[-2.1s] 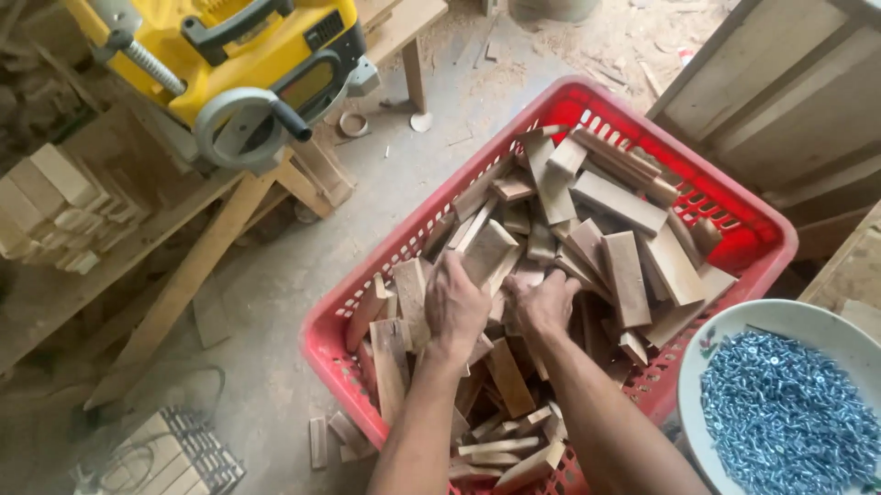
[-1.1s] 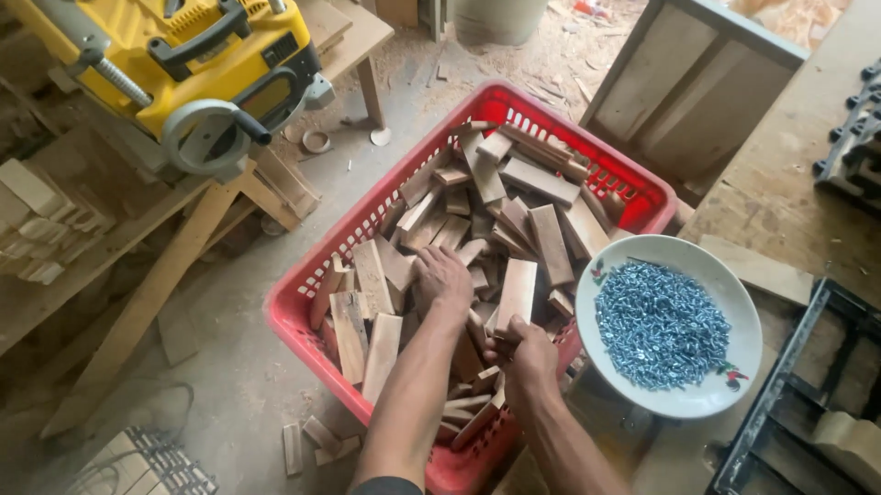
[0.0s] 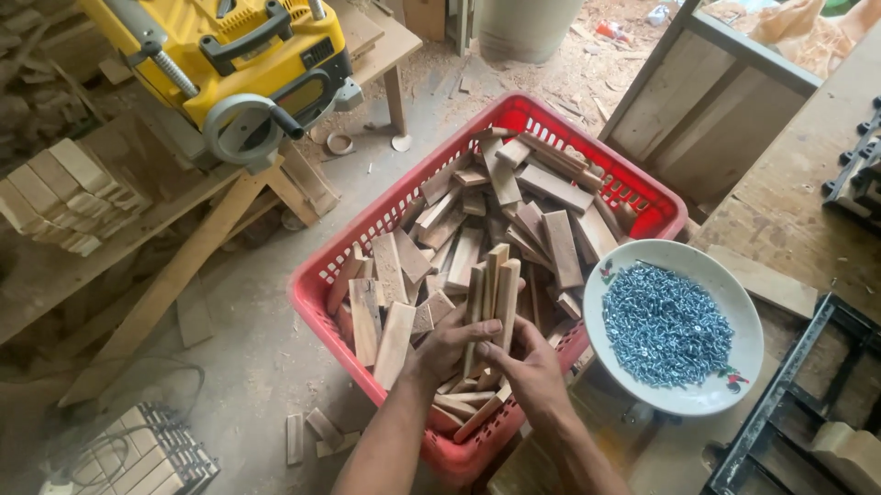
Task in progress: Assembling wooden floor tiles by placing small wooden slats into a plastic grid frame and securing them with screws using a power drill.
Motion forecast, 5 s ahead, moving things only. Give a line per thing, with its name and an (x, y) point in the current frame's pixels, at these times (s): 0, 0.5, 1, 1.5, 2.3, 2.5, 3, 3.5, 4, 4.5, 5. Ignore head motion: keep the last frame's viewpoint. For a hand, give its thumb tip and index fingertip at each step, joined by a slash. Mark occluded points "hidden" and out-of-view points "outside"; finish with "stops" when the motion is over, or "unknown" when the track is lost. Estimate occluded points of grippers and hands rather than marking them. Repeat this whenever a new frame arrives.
bundle of wooden slats: (493, 302) (490, 319) (492, 334) (525, 367) outside outside hidden hidden hidden hidden hidden
bundle of wooden slats: hidden hidden hidden hidden hidden hidden hidden hidden (456, 232) (455, 262) (477, 254)
left hand: (498, 327)/(521, 285) (439, 288)/(453, 287) (471, 319)/(480, 282) (530, 364)/(545, 320) outside/(773, 418) (645, 415)/(652, 366) (426, 257)/(427, 256) (445, 235)/(429, 222) (446, 252)/(443, 251) (443, 305)/(459, 292) (423, 280)/(424, 272)
right hand: (483, 347)/(494, 319) (495, 358)/(521, 324) (513, 357)/(545, 312) (513, 411)/(536, 346) outside outside (645, 315)/(644, 274) (452, 269)/(468, 259) (474, 266)/(483, 275) (457, 280)/(459, 263) (463, 278)/(480, 264)

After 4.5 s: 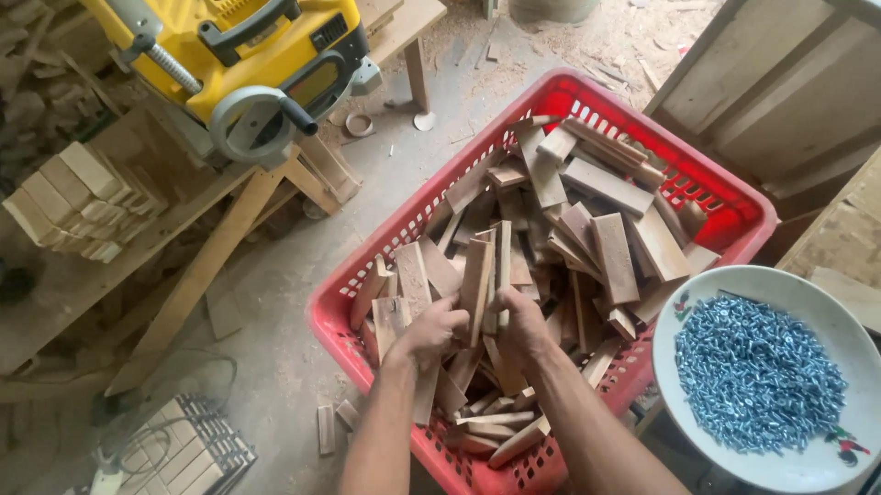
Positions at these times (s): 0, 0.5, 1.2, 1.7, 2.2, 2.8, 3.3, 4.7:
bundle of wooden slats: (485, 282) (510, 272) (476, 288) (446, 294) (436, 296) (453, 288) (530, 356) outside
left hand: (472, 332)/(489, 314) (449, 297)/(449, 286) (406, 273)/(452, 256) (434, 284)/(451, 257) (419, 271)/(441, 270) (415, 268)/(443, 261) (528, 363)/(546, 316) outside
right hand: (487, 305)/(489, 280) (495, 306)/(514, 289) (499, 295)/(498, 288) (449, 341)/(461, 280) (480, 286)/(516, 264) (490, 322)/(482, 345) (544, 431)/(563, 359) outside

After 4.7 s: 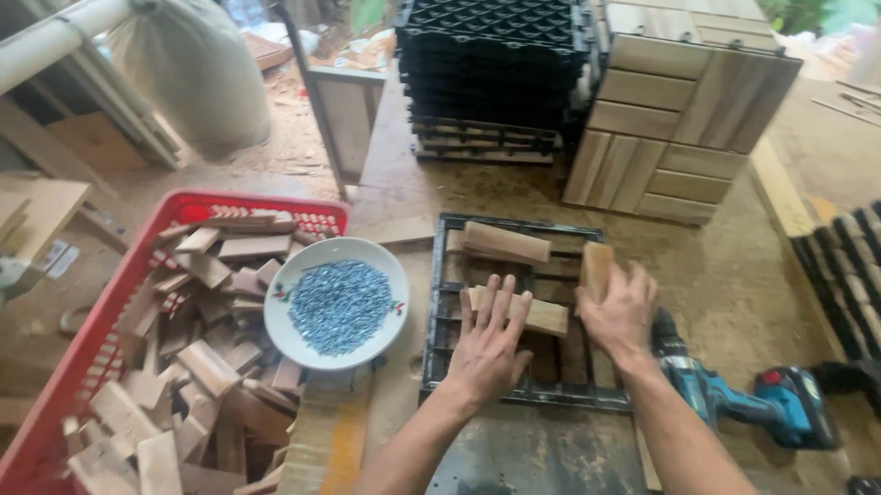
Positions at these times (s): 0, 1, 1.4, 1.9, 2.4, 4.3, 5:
bundle of wooden slats: hidden hidden hidden (199, 358) (174, 398) (290, 404) (474, 392)
left hand: (530, 357)/(528, 294) (239, 290)/(225, 309) (265, 274)/(233, 293) (198, 390)/(194, 392) (119, 436)/(139, 408) (275, 395)/(309, 363) (482, 365)/(485, 360)
right hand: (582, 292)/(609, 264) (247, 385)/(256, 372) (233, 384)/(256, 380) (187, 363)/(213, 341) (177, 374)/(227, 338) (337, 427)/(330, 385) (515, 369)/(521, 322)

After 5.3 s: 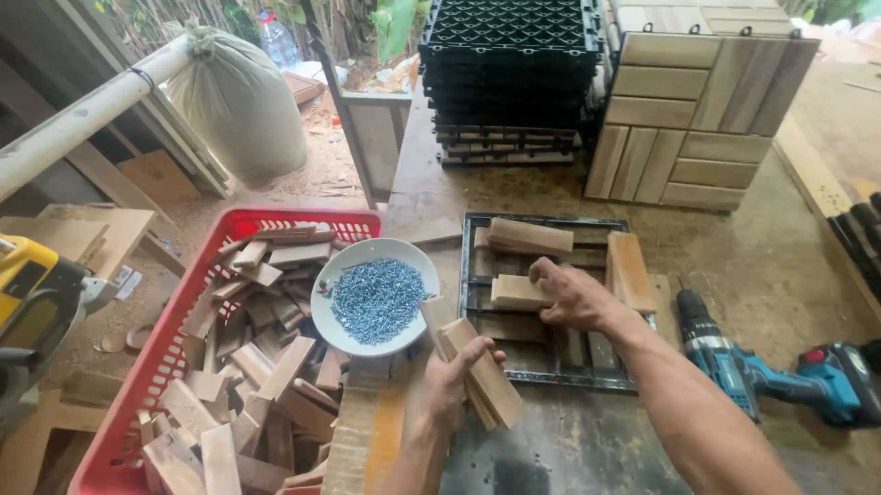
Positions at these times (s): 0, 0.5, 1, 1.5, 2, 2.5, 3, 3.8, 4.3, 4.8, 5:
bundle of wooden slats: (474, 366) (479, 351) (460, 351) (463, 353) (424, 343) (432, 334) (429, 338) (434, 339) (417, 354) (427, 355) (409, 369)
stack of pale wooden slats: (530, 293) (531, 237) stops
rough-edged wooden slat: hidden hidden hidden hidden (506, 328) (513, 336) (514, 337) (521, 362) (507, 357) (507, 357) (508, 371)
left hand: (484, 339)/(483, 336) (471, 329)/(487, 323) (461, 324)/(456, 323) (460, 325)/(468, 324) (441, 333)/(435, 316) (461, 339)/(442, 321) (459, 343)/(441, 322) (465, 357)/(451, 329) (452, 369)/(438, 339) (457, 378)/(444, 344) (449, 385)/(433, 354)
right hand: (547, 311)/(537, 280) (517, 320)/(518, 290) (522, 307)/(517, 305) (544, 327)/(519, 311) (534, 360)/(529, 325) (544, 356)/(533, 319) (547, 366)/(539, 325) (569, 337)/(549, 370) (548, 393)/(554, 346) (550, 390)/(557, 352) (559, 407)/(559, 359)

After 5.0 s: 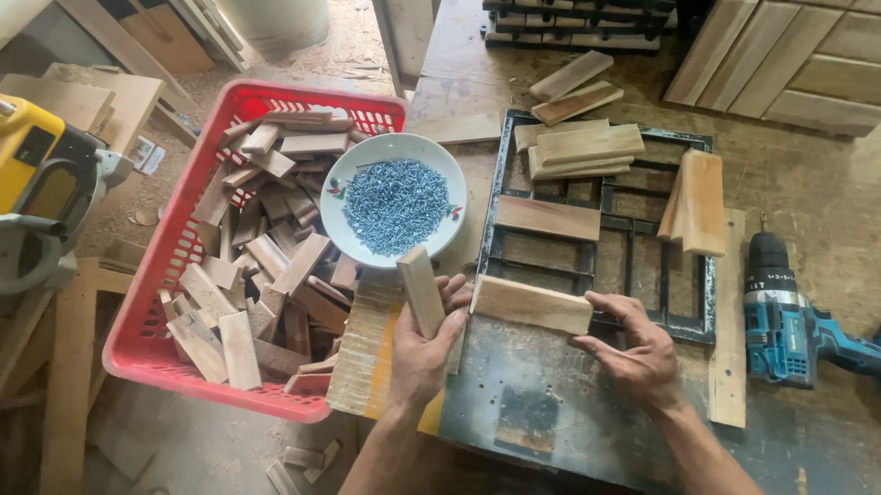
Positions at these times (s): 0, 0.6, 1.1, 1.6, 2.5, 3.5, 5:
bundle of wooden slats: (421, 292) (387, 325) outside outside (545, 283) (547, 280) (531, 283)
rough-edged wooden slat: (531, 305) (489, 349) outside hidden hidden hidden hidden
left hand: (464, 314)/(449, 278) (428, 350)/(421, 327) outside outside (542, 304)/(544, 271) (563, 321)/(553, 262) (284, 213)/(304, 210)
right hand: (581, 347)/(592, 297) (545, 379)/(543, 320) (422, 432)/(392, 397) (362, 452)/(324, 430) (562, 308)/(571, 289) (576, 266)/(570, 234) (498, 280)/(496, 254)

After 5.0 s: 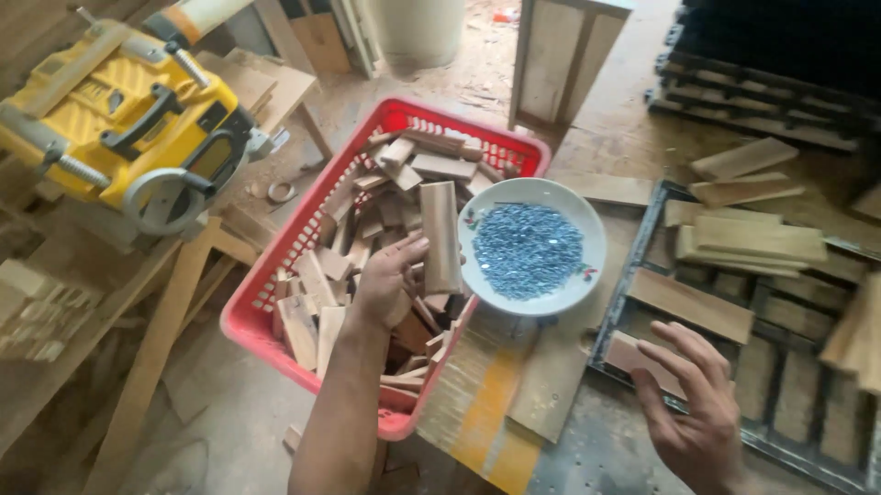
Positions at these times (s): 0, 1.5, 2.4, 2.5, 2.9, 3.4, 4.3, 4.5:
bundle of wooden slats: (859, 330) (859, 330) (859, 330) (859, 330) (859, 330) (859, 330) (879, 319) outside
bundle of wooden slats: (650, 367) (650, 367) (695, 375) (699, 382) (750, 390) stops
dark-streaked wooden slat: (440, 237) (723, 370) (725, 336) (729, 343) (762, 353) stops
left hand: (427, 240)/(441, 240) (658, 349)/(652, 304) (654, 372)/(635, 327) (665, 381)/(650, 323) (707, 408)/(697, 324) (703, 460)/(685, 325) outside/(840, 314) outside/(864, 319)
right hand: (640, 371)/(647, 344) (713, 410)/(719, 374) (700, 375)/(712, 364) (688, 386)/(708, 369) (694, 429)/(721, 361) (699, 306)/(761, 271) outside outside

